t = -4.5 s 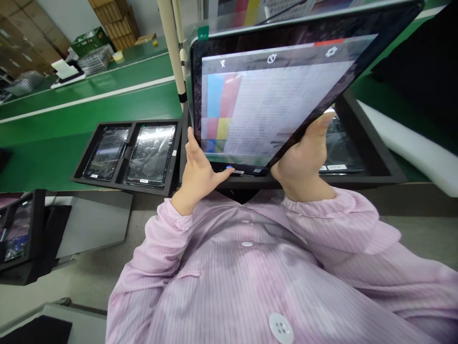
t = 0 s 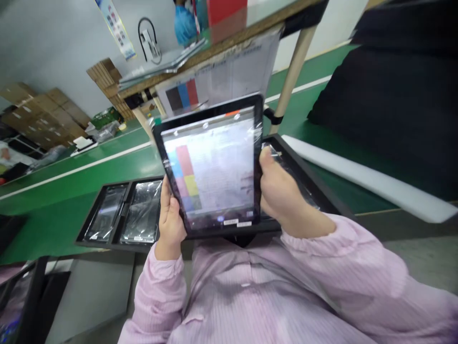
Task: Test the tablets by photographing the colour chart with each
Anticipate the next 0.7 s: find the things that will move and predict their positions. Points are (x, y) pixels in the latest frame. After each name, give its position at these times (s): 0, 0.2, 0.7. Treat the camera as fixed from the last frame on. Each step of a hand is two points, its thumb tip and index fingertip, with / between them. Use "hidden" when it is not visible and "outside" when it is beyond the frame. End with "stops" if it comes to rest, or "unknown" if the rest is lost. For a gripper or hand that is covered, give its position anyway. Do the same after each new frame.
black tablet with green tab: (213, 170) (207, 182) (210, 181)
right hand: (265, 144)/(232, 148) (256, 159)/(243, 120) (246, 161)/(251, 112)

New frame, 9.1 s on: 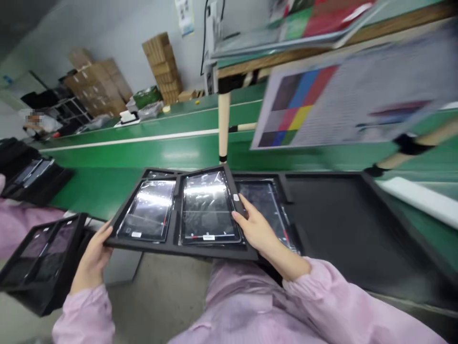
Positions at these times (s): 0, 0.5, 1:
black foam tray holding two tablets: (177, 210) (309, 236) (303, 226)
left hand: (117, 226)/(115, 222) (215, 257)/(205, 233) (224, 232)/(213, 216)
right hand: (235, 209)/(238, 194) outside unknown

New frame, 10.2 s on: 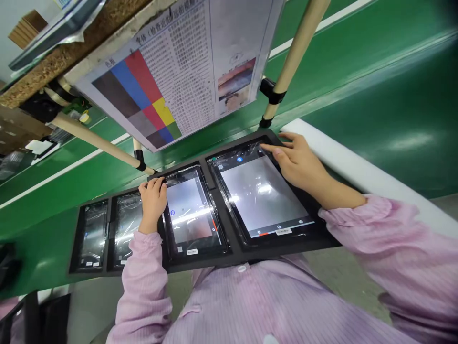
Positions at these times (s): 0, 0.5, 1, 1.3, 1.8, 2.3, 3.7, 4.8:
right hand: (276, 149)/(263, 146) (285, 143)/(267, 145) (291, 142)/(271, 148) (318, 152)/(287, 154) (302, 171)/(281, 162) (287, 150)/(272, 139) (290, 151)/(277, 141) (283, 156)/(268, 144)

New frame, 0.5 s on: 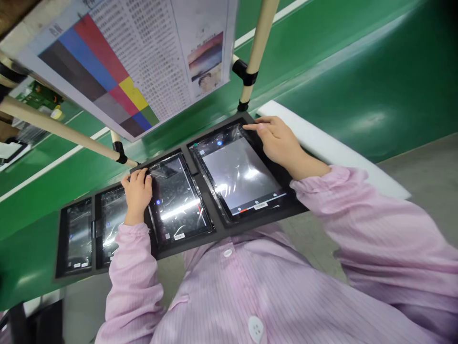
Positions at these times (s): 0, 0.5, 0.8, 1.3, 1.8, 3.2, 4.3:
right hand: (258, 122)/(244, 127) (263, 121)/(248, 129) (287, 128)/(262, 134) (273, 147)/(257, 142) (260, 129)/(248, 120) (264, 130)/(254, 123) (257, 135)/(245, 127)

